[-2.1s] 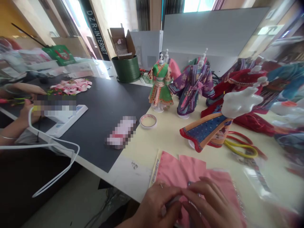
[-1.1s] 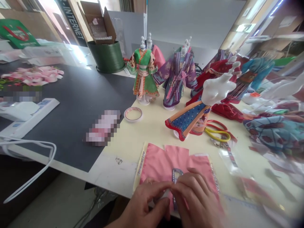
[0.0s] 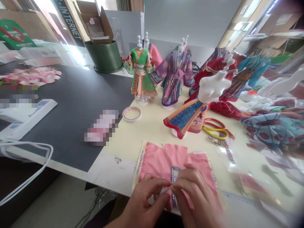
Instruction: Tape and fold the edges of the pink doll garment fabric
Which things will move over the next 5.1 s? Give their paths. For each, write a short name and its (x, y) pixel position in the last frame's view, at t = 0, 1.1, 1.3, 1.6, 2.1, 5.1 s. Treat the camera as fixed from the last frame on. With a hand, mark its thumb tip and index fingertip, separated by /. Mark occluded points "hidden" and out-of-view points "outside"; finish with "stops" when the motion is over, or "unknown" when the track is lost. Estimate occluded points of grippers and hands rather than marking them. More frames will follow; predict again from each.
white tape strip: (167, 189) (166, 171) (165, 172) (165, 172) (165, 176) (168, 173)
left hand: (169, 192)/(174, 191) (168, 180)/(170, 176) (167, 181)/(170, 176) (166, 183)/(170, 175) (166, 184)/(171, 178) (165, 188)/(171, 176)
right hand: (178, 189)/(172, 189) (169, 179)/(167, 182) (168, 181)/(168, 182) (169, 182)/(170, 172) (167, 180)/(168, 172) (174, 187)/(169, 177)

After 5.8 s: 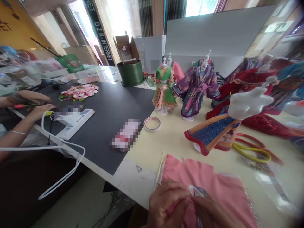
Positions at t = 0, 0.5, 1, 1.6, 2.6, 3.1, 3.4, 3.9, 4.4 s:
white tape strip: (192, 191) (192, 193) (193, 189) (190, 177) (185, 179) (177, 160) (175, 157) stops
left hand: (188, 203)/(194, 196) (180, 195)/(185, 197) (174, 182)/(176, 186) (175, 173)/(177, 178) (172, 169)/(173, 174) (166, 153)/(168, 157) (164, 151)/(167, 155) (162, 150)/(166, 153) (164, 151)/(167, 152)

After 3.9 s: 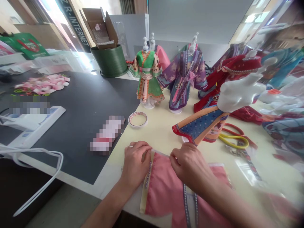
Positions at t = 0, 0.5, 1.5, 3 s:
white tape strip: (161, 153) (164, 154) (186, 172) (189, 182)
left hand: (149, 150)/(153, 151) (151, 151)/(155, 151) (193, 204)/(184, 178) (187, 203)/(183, 206)
right hand: (178, 156)/(179, 166) (180, 158)/(181, 168) (193, 195)/(187, 197) (232, 161)/(223, 154)

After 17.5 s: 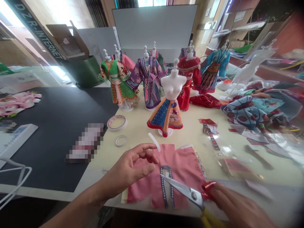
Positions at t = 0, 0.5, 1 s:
white tape strip: (155, 141) (162, 145) (161, 146)
left hand: (156, 166)/(156, 149) (162, 178)/(164, 152) (162, 173)/(162, 153)

